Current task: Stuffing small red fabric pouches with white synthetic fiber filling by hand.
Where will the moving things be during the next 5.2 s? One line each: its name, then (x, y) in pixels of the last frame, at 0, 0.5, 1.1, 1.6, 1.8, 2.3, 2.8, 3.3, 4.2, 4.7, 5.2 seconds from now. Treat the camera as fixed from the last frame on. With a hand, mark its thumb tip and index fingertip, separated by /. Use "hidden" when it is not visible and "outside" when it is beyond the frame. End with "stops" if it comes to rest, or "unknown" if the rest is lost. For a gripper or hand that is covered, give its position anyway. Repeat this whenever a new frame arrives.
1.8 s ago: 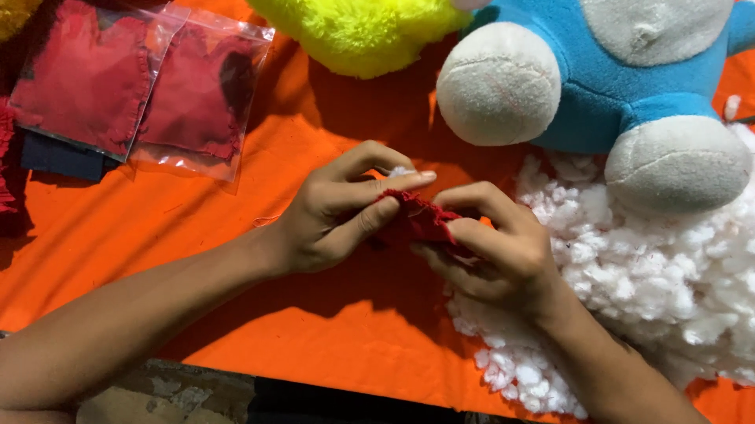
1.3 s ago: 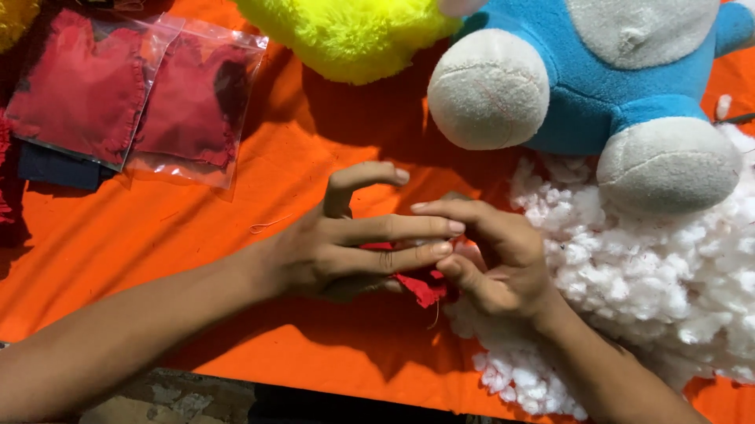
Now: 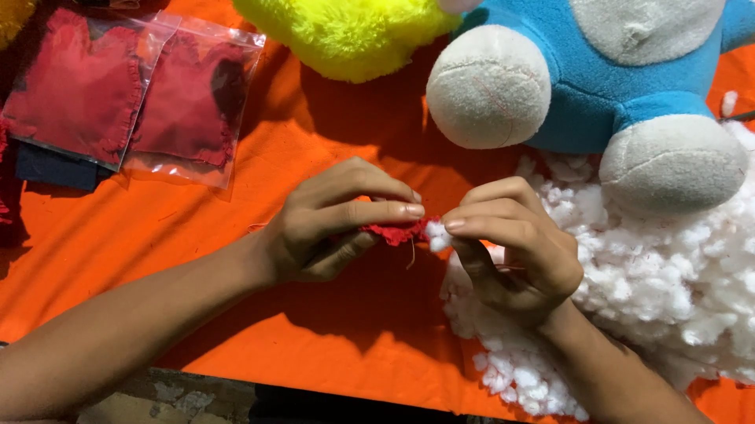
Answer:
red fabric pouch: (395, 231) (395, 226) (382, 245) (387, 247) (392, 255) (400, 226) (396, 236) (388, 227) (392, 224) (391, 218) (406, 233)
white fiber tuft: (438, 236) (431, 219) (419, 235) (420, 230) hidden hidden hidden hidden hidden hidden hidden
left hand: (367, 239)/(413, 214) (373, 235)/(406, 204) (378, 252)/(412, 219) (396, 255)/(410, 221) (389, 251)/(417, 233) (403, 250)/(411, 200) (409, 255)/(415, 219) (403, 240)/(409, 219) (400, 236)/(405, 207) (402, 226)/(412, 195) (407, 237)/(427, 213)
right hand: (459, 236)/(452, 227) (437, 217)/(452, 214) (418, 248)/(416, 231) (430, 244)/(416, 234) (420, 246)/(423, 239) (431, 239)/(442, 233) (415, 261)/(403, 248) (416, 251)/(429, 242) (418, 255)/(444, 273) (418, 253)/(415, 259) (414, 262)/(438, 270)

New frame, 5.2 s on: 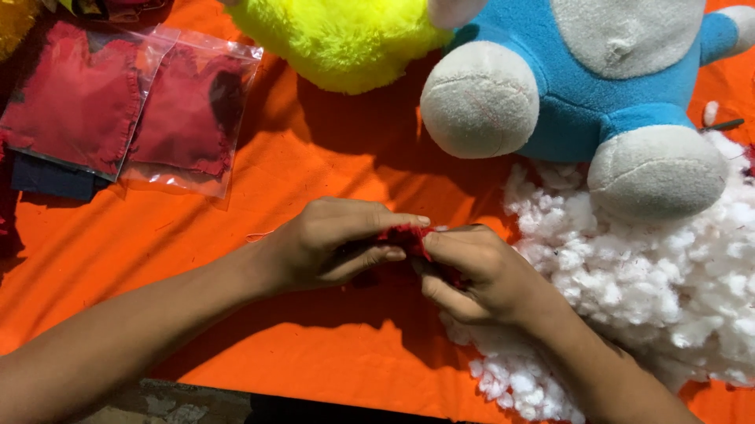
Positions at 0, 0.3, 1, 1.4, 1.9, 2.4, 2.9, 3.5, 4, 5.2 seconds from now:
red fabric pouch: (401, 241) (398, 230) (371, 197) (376, 167) (401, 199) (399, 217) (399, 227) stops
small white fiber tuft: hidden hidden (439, 236) (462, 222) (503, 198) (442, 209) (448, 221) (443, 236) (442, 253) (453, 224)
left hand: (403, 246)/(421, 222) (401, 242)/(414, 201) (347, 148)/(347, 116) (373, 164)/(361, 117) (398, 219)/(402, 181) (396, 225)/(414, 193) (391, 241)/(407, 205) (385, 247)/(408, 206) (395, 239)/(406, 207) (395, 228)/(413, 207)
right hand: (409, 270)/(433, 277) (420, 256)/(431, 256) (462, 222)/(473, 172) (423, 235)/(420, 220) (503, 211)/(514, 202) (454, 216)/(451, 206) (447, 235)/(463, 224) (435, 242)/(450, 235) (444, 252)/(445, 235) (452, 222)/(446, 217)

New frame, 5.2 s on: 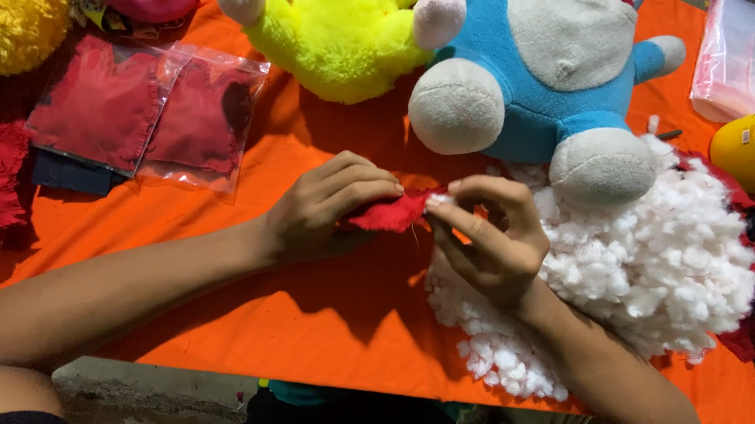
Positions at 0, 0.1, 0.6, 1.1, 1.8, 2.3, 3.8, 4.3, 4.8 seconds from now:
red fabric pouch: (392, 213) (394, 215) (388, 222) (388, 231) (377, 236) (378, 233) (388, 243) (382, 209) (378, 211)
small white fiber tuft: (438, 201) (433, 203) (416, 204) hidden hidden hidden hidden hidden hidden
white fiber tuft: hidden hidden hidden hidden hidden hidden (452, 185) (439, 199) (436, 197)
white fiber clump: hidden hidden hidden hidden hidden hidden hidden (392, 181) (349, 138)
left hand: (389, 209)/(404, 190) (387, 202)/(406, 191) (388, 215)/(413, 206) (400, 217)/(402, 231) (385, 231)/(397, 239) (389, 235)/(403, 235) (382, 242)/(402, 226) (382, 222)/(392, 191) (383, 210)/(392, 200)
right hand: (437, 204)/(432, 198) (440, 206)/(428, 205) (420, 220)/(446, 192) (415, 229)/(416, 194) (397, 236)/(405, 237) (404, 243)/(419, 254) (459, 213)/(456, 200) (445, 200)/(451, 200) (444, 214)/(448, 204)

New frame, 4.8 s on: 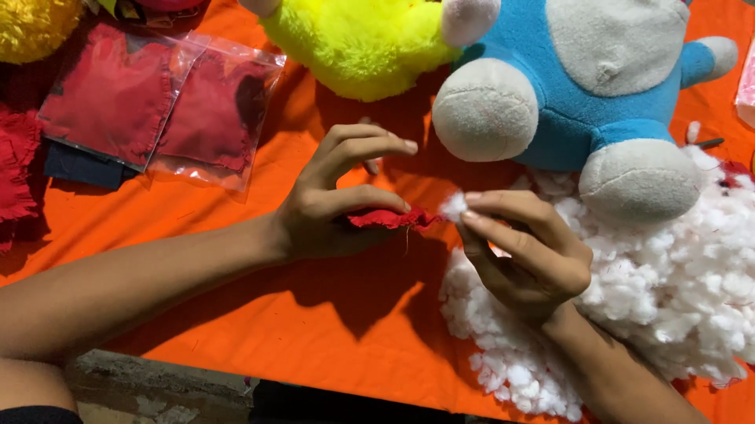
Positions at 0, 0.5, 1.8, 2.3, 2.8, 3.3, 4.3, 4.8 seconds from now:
red fabric pouch: (392, 219) (393, 235) (396, 224) (396, 225) (391, 235) (397, 228) (390, 243) (390, 251)
white fiber tuft: (454, 207) (447, 231) hidden (459, 203) (429, 240) (443, 240) (425, 238) hidden
left hand: (397, 220)/(408, 208) (394, 236)/(413, 217) (389, 233)/(408, 210) (392, 233)/(407, 211) (387, 240)/(409, 220) (391, 236)/(412, 209) (394, 234)/(415, 216) (391, 248)/(415, 225)
right hand: (462, 225)/(467, 216) (448, 255)/(462, 229) (443, 264)/(458, 223) (466, 220)/(467, 207) (446, 243)/(438, 227) (458, 246)/(452, 223) (425, 258)/(440, 243) (409, 262)/(424, 246)

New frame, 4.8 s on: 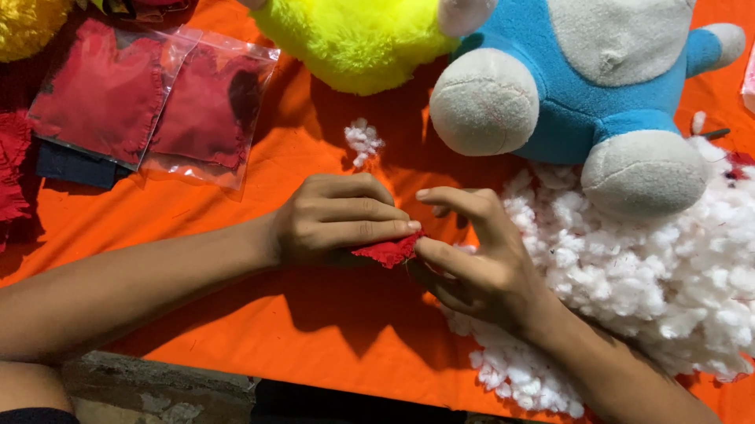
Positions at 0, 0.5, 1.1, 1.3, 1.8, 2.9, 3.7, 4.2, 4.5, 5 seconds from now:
red fabric pouch: (388, 250) (410, 227) (408, 246) (403, 237) (413, 254) (453, 189) (424, 164) (442, 197) (418, 164) (419, 171)
white fiber clump: (362, 140) (362, 140) (362, 140) (362, 140) (362, 140) (349, 117) (395, 189) (389, 222) (383, 192) (384, 195)
small white fiber tuft: hidden hidden hidden hidden hidden hidden hidden hidden (469, 211) (487, 210)
left hand: (389, 247)/(413, 223) (406, 221)/(412, 216) (403, 236)/(410, 228) (400, 233)/(409, 221) (405, 251)/(414, 247) (367, 127)/(357, 82) (400, 204)/(396, 189) (400, 236)/(393, 215) (402, 198)/(376, 195) (398, 197)/(379, 195)
right hand: (408, 261)/(423, 244) (411, 242)/(421, 245) (392, 268)/(424, 265) (398, 261)/(420, 262) (396, 265)/(417, 269) (468, 232)/(519, 207) (454, 214)/(469, 212) (426, 225)/(448, 227) (477, 220)/(491, 214) (483, 203)/(491, 197)

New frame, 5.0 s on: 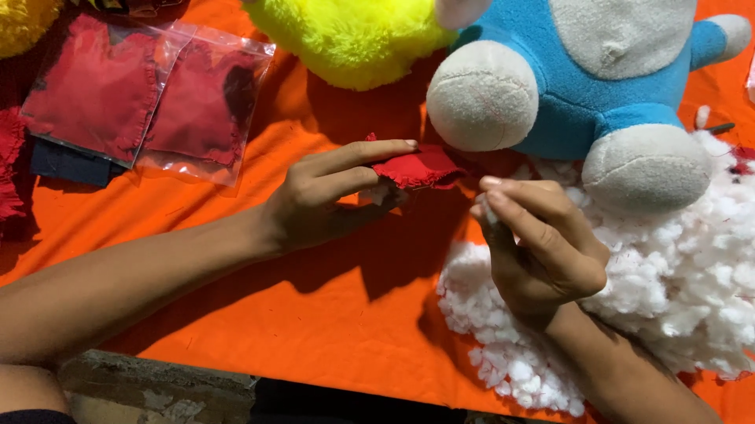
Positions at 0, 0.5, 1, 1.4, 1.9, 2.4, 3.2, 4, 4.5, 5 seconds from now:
red fabric pouch: (418, 168) (421, 179) (421, 174) (421, 181) (422, 177) (422, 177) (419, 174) (420, 178) (419, 181) (419, 185)
white fiber clump: (382, 193) (378, 204) (379, 201) (376, 209) (378, 205) (378, 204) (377, 202) (378, 206) stops
small white fiber tuft: (486, 208) (456, 208) (454, 212) (461, 209) (481, 222) (457, 218) (450, 210) (430, 217) (453, 215) (457, 205)
left hand: (396, 195)/(377, 193) (391, 207)/(395, 190) (397, 203)/(372, 203) (389, 210)/(400, 186) (393, 207)/(386, 197) (391, 206)/(384, 193) (398, 205)/(376, 200) (391, 210)/(384, 196) (393, 210)/(386, 193) (391, 209)/(398, 189)
right hand: (482, 201)/(491, 194) (451, 208)/(462, 201) (446, 217)/(460, 211) (459, 220)/(469, 211) (473, 233)/(491, 233) (450, 229)/(462, 223) (446, 221)/(456, 212) (431, 214)/(440, 209) (442, 232)/(453, 223) (450, 209)/(464, 203)

